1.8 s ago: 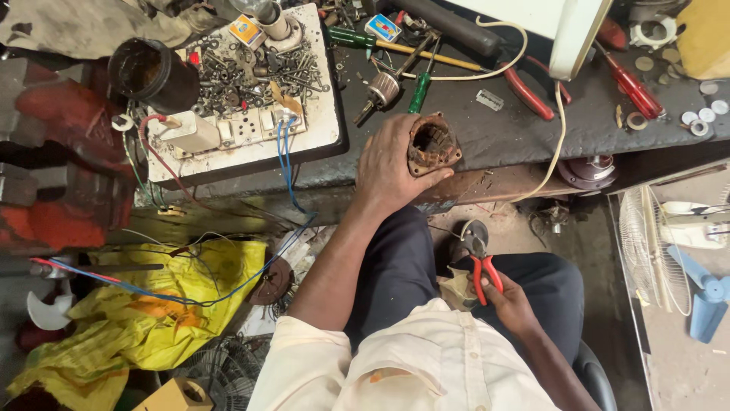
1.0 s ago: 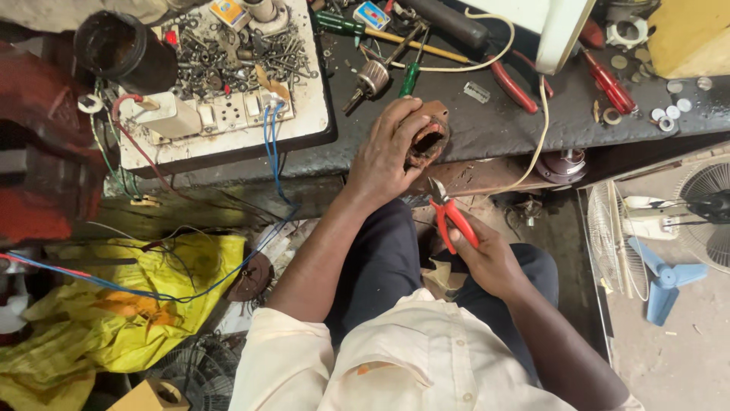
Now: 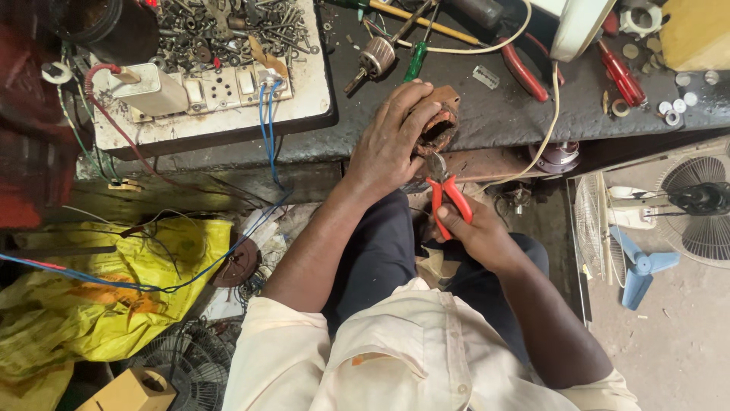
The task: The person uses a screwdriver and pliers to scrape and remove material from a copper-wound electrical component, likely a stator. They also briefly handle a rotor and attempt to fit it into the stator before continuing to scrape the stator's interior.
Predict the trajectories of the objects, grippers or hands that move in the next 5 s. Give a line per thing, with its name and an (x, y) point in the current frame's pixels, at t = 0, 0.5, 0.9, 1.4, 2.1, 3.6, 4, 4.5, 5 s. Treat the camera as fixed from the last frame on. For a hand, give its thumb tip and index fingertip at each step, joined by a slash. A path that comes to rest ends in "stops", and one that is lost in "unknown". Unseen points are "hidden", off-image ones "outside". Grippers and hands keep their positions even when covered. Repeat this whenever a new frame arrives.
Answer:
red-handled cutting pliers: (446, 192) (468, 190) (453, 190) (448, 190) (450, 187) (444, 185) (440, 190) (446, 194) (449, 201)
left hand: (430, 154)/(438, 103) (445, 171)/(431, 92) (437, 169)/(428, 93) (439, 168)/(428, 95) (433, 167)/(422, 92) (438, 166)/(422, 95) (440, 174)/(419, 94) (439, 169)/(427, 94) (439, 164)/(434, 103)
right hand: (443, 210)/(434, 212) (468, 217)/(458, 222) (448, 222)/(439, 214) (436, 221)/(432, 201) (441, 219)/(437, 211) (431, 197)/(437, 190) (435, 215)/(428, 197) (444, 221)/(432, 203) (453, 225)/(438, 220)

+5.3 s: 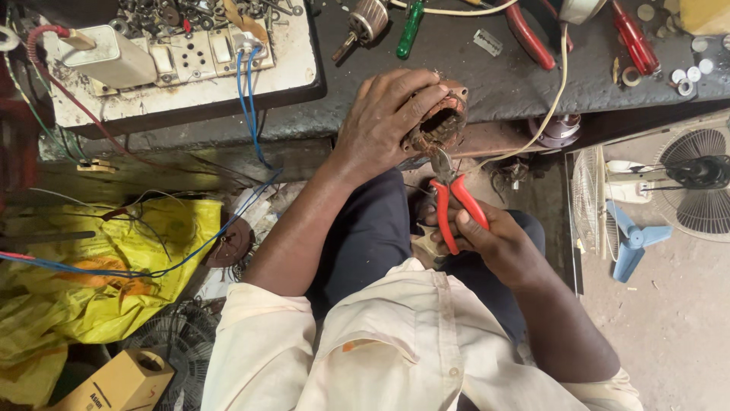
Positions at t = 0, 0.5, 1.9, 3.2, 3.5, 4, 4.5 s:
copper-wound stator: (439, 118) (439, 115) (431, 95) (436, 100) stops
red-handled cutting pliers: (452, 192) (446, 192) (453, 155) (455, 150) stops
left hand: (441, 149)/(443, 87) (437, 145)/(444, 89) (434, 137)/(416, 50) (437, 134)/(428, 58) (441, 136)/(428, 56) (442, 137)/(427, 60) (446, 139)/(430, 60)
right hand: (459, 215)/(436, 212) (454, 214)/(436, 224) (443, 187)/(437, 179) (441, 179)/(437, 168) (443, 174)/(439, 160) (446, 173)/(440, 164) (449, 176)/(443, 168)

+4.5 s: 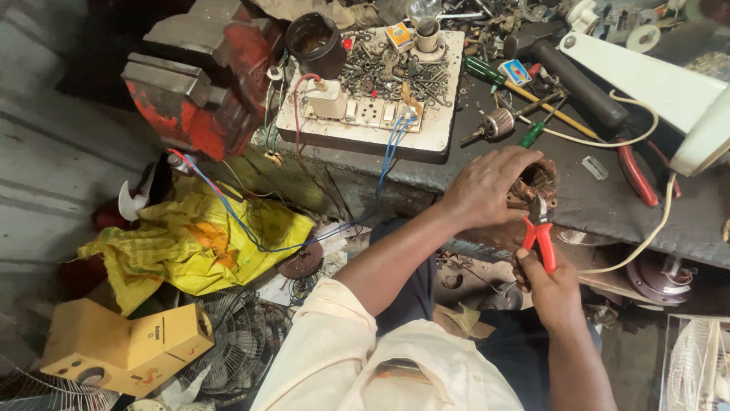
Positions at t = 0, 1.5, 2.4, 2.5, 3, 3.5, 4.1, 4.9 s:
red-handled cutting pliers: (538, 233) (524, 236) (528, 247) (528, 249) (526, 251) (527, 260) (529, 268) (517, 256)
left hand: (530, 216)/(536, 151) (535, 215)/(535, 149) (526, 219)/(536, 159) (526, 219)/(537, 161) (516, 214)/(537, 165) (522, 214)/(536, 175) (519, 211)/(538, 191) (518, 208)/(534, 176)
right hand: (522, 253)/(517, 245) (513, 249)/(517, 243) (518, 268)/(516, 260) (517, 268)/(515, 262) (516, 271)/(517, 254) (524, 283)/(522, 266) (532, 289)/(521, 286) (507, 280)/(498, 270)

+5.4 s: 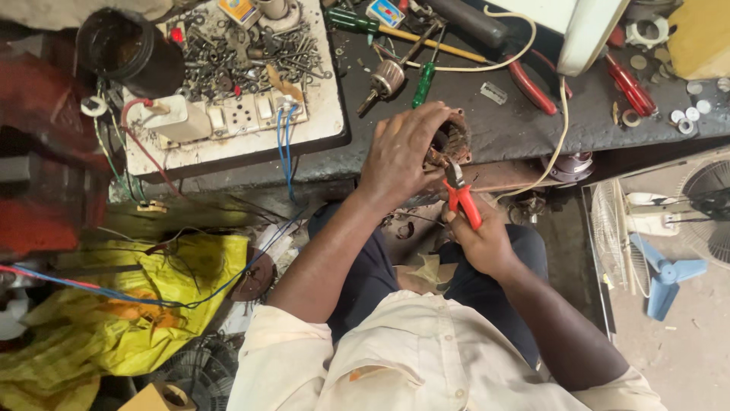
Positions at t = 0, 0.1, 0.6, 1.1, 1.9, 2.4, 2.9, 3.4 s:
red-handled cutting pliers: (460, 193) (458, 193) (449, 190) (457, 181) (455, 186) (457, 192) (460, 204) (461, 210)
left hand: (451, 178)/(443, 107) (452, 179)/(443, 107) (448, 171)/(444, 109) (444, 169)/(433, 101) (444, 172)/(431, 106) (436, 150)/(435, 113) (449, 118)/(468, 118) (447, 109)/(466, 111)
right hand: (450, 215)/(449, 215) (449, 212)/(448, 212) (442, 202)/(444, 195) (449, 212)/(450, 196) (449, 212)/(449, 202) (453, 217)/(455, 211) stops

